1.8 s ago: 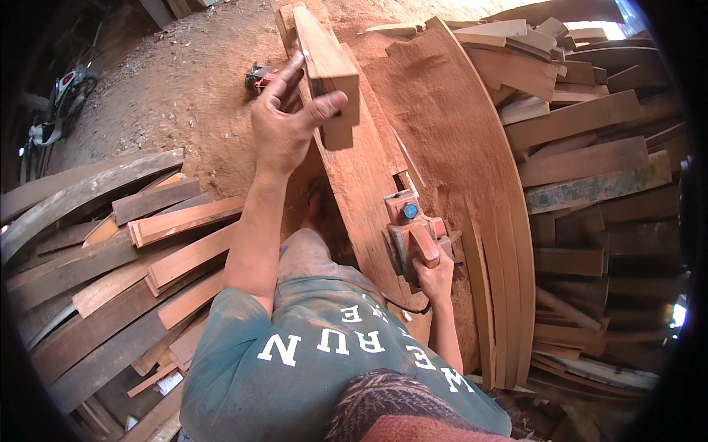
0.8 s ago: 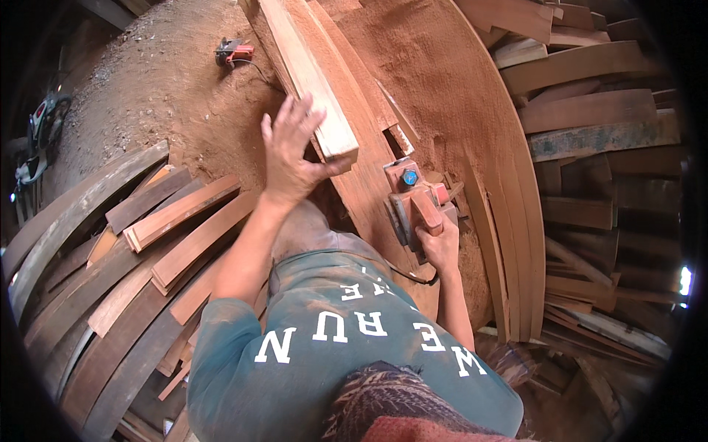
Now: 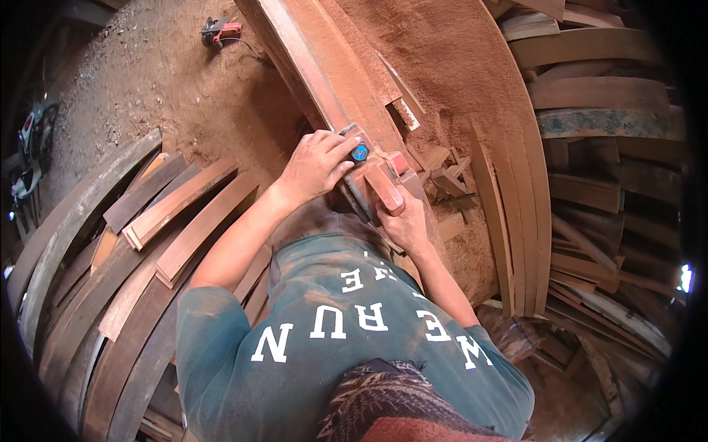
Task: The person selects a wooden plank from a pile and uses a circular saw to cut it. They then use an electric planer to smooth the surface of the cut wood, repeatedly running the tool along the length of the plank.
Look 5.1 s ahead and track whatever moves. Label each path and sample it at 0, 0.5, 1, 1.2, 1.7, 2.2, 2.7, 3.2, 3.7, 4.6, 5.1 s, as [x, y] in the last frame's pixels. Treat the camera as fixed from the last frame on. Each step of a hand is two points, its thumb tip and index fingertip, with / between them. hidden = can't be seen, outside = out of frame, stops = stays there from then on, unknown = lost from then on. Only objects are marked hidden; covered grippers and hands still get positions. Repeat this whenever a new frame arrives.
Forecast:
long wooden plank: [306, 69] [306, 69] [306, 69] [306, 69] [306, 69] [306, 69] [306, 69] [300, 47] [311, 72] [337, 70] [313, 71]
electric planer with blue knob: [375, 179] [361, 152] [325, 87] [309, 56] outside outside outside [452, 167] [450, 224] [425, 214] [425, 213]
black and blue power cord: [397, 244] [378, 228] [345, 165] [331, 137] [289, 57] [268, 19] [270, 14] [405, 240] [422, 289] [423, 282] [422, 279]
left hand: [347, 162]/[355, 138] [342, 132]/[345, 111] [282, 67]/[273, 51] [268, 84]/[266, 71] [320, 134]/[340, 117] [304, 131]/[337, 105] [291, 104]/[298, 83] [332, 79]/[288, 63] [310, 136]/[271, 123] [297, 172]/[284, 148] [312, 176]/[295, 150]
right hand: [378, 206]/[382, 193] [367, 174]/[369, 164] [334, 107]/[336, 98] [319, 73]/[321, 65] outside outside outside [458, 172]/[462, 165] [449, 235]/[453, 228] [425, 231]/[427, 216] [427, 227]/[430, 211]

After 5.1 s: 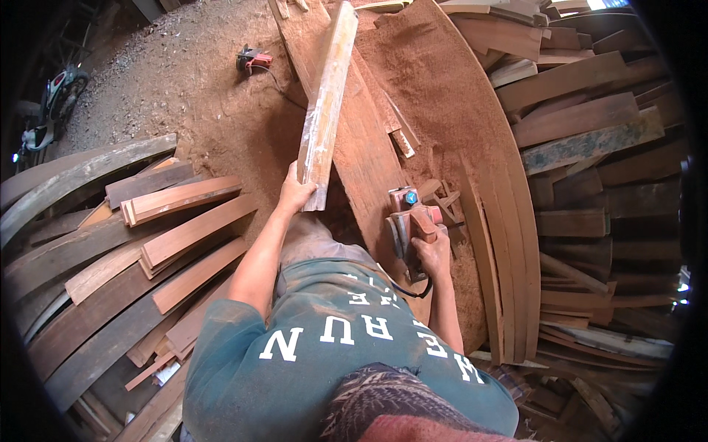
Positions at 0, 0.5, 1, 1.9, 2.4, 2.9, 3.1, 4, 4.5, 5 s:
electric planer with blue knob: [415, 227] [414, 228] [405, 215] [382, 212] [359, 153] [337, 88] [326, 61] [307, 36] [366, 213] [327, 102]
black and blue power cord: [409, 293] [410, 294] [401, 283] [387, 269] [363, 231] [356, 180] [338, 161] [299, 122] [306, 136] [315, 152]
left hand: [315, 185]/[303, 161] [335, 177]/[325, 178] [335, 166]/[318, 152] [318, 180]/[334, 156] [326, 195]/[333, 190] [346, 197]/[353, 190] [307, 179]/[312, 175] [247, 103]/[249, 96] [356, 204]/[354, 189] [295, 101]/[297, 83]
right hand: [415, 240]/[419, 226] [414, 241]/[419, 229] [405, 231]/[411, 221] [386, 231]/[389, 225] [364, 166]/[368, 163] [342, 96]/[345, 97] [329, 63]/[335, 68] [307, 33]/[306, 33] [370, 237]/[372, 227] [333, 111]/[335, 109]

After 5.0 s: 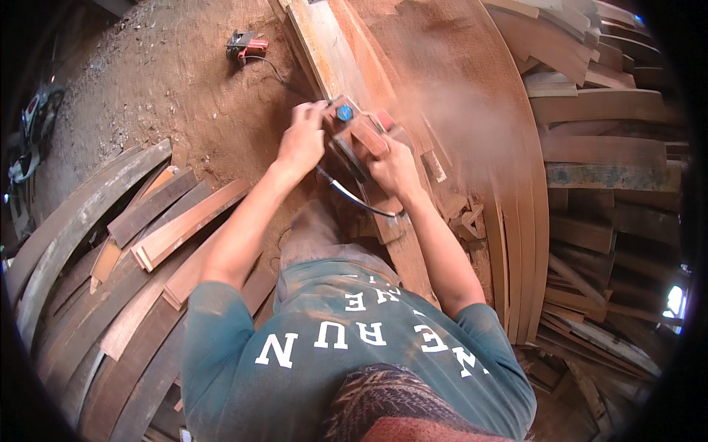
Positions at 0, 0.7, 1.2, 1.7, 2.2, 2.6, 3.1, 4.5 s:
electric planer with blue knob: [362, 137] [308, 2] [397, 190] [393, 177] [329, 21] [319, 14] [401, 250] [318, 20]
black and blue power cord: [352, 199] [329, 107] [355, 232] [350, 244] [380, 155] [375, 148] hidden [382, 147]
left hand: [321, 134]/[321, 109] [297, 154]/[296, 168] [313, 190]/[313, 181] [329, 166]/[327, 162] [353, 154]/[331, 150] [343, 162]/[320, 155] [386, 244]/[386, 226] [290, 174]/[286, 164]
right hand: [372, 153]/[372, 147] outside [405, 211]/[407, 202] [402, 196]/[405, 184] [324, 6]/[331, 15] [315, 8]/[313, 4] [403, 269]/[404, 258] [320, 17]/[316, 15]

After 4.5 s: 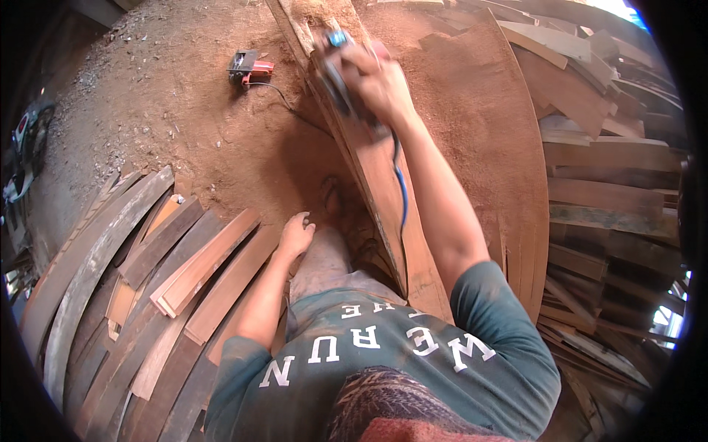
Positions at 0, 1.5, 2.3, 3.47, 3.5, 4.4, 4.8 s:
long wooden plank: [374, 160] [376, 183] [424, 259] [458, 320] [458, 319] [473, 302] [404, 230]
electric planer with blue knob: [351, 75] [447, 308] [464, 294] [465, 295] [464, 294] [459, 296] [464, 301]
black and blue power cord: [403, 199] [443, 356] [453, 345] [452, 348] [453, 347] [455, 343] [455, 352]
left hand: [313, 227]/[307, 214] [392, 258]/[380, 261] [397, 298]/[396, 280] [423, 382]/[439, 344] [424, 380]/[439, 342] [422, 349]/[455, 318] [388, 265]/[389, 263]
right hand: [353, 73]/[347, 68] [446, 323]/[449, 312] [460, 309]/[464, 298] [459, 311]/[464, 299] [459, 311]/[464, 299] [456, 307]/[461, 298] [460, 314]/[465, 306]

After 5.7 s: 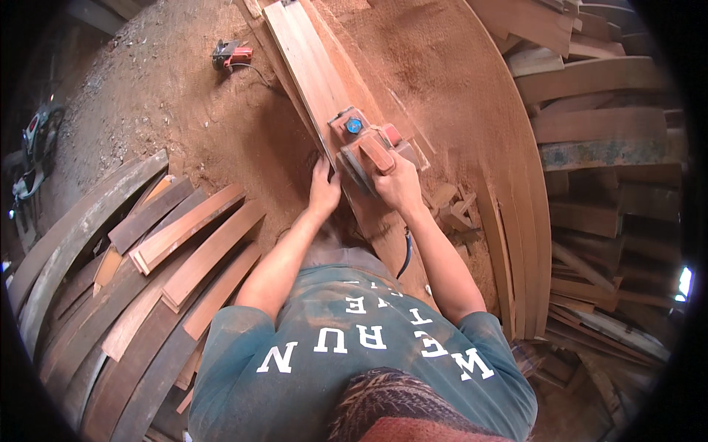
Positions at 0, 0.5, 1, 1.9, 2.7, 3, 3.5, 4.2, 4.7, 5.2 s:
electric planer with blue knob: [368, 151] [304, 30] [307, 41] [345, 95] [300, 46] [371, 213] [345, 136] [284, 14] [384, 191] [371, 154]
black and blue power cord: [406, 254] [363, 126] [355, 152] [397, 225] [336, 129] [359, 168] [398, 240] [291, 67] [376, 251] [385, 245]
left hand: [338, 174]/[328, 151] [351, 186]/[334, 163] [325, 180]/[319, 165] [279, 219]/[277, 213] [272, 220]/[270, 216] [282, 230]/[280, 225] [282, 233]/[280, 226] [272, 196]/[270, 191] [315, 118]/[300, 103] [309, 123]/[302, 110]
right hand: [379, 169]/[380, 163] [306, 24]/[310, 24] [306, 28]/[311, 37] [350, 100]/[357, 102] [298, 36]/[296, 33] [378, 232]/[378, 221] [358, 154]/[358, 147] outside [393, 209]/[394, 202] [382, 174]/[384, 165]

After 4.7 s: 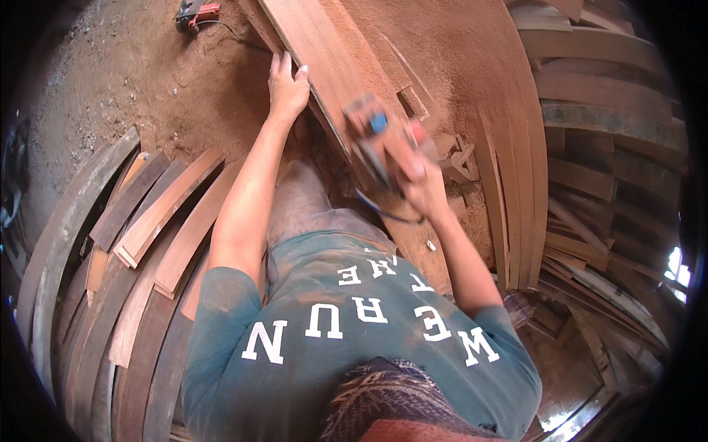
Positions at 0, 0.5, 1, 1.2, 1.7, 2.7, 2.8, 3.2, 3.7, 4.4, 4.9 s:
long wooden plank: [330, 69] [330, 69] [330, 69] [330, 69] [330, 69] [330, 69] [330, 69] [330, 69] [330, 69] [328, 63] [305, 96]
electric planer with blue knob: [387, 146] [372, 105] outside outside [301, 2] [324, 68] [307, 39] outside outside [440, 207] [451, 195]
black and blue power cord: [382, 212] [392, 206] [363, 68] [340, 21] [345, 109] [380, 177] [378, 162] [356, 77] [309, 57] [449, 268] [439, 259]
left hand: [302, 66]/[283, 52] [295, 73]/[287, 59] [346, 177]/[364, 157] [337, 174]/[361, 150] [352, 200]/[363, 188] [327, 198]/[332, 189] [320, 191]/[325, 182] [295, 165]/[299, 158] [310, 165]/[313, 157] [357, 135]/[337, 142] [325, 174]/[320, 174]
right hand: [398, 166]/[399, 157] [386, 127]/[387, 117] outside outside outside/[294, 4] [336, 84]/[338, 79] [317, 48]/[320, 46] outside outside [442, 222]/[445, 218] [448, 209]/[450, 202]

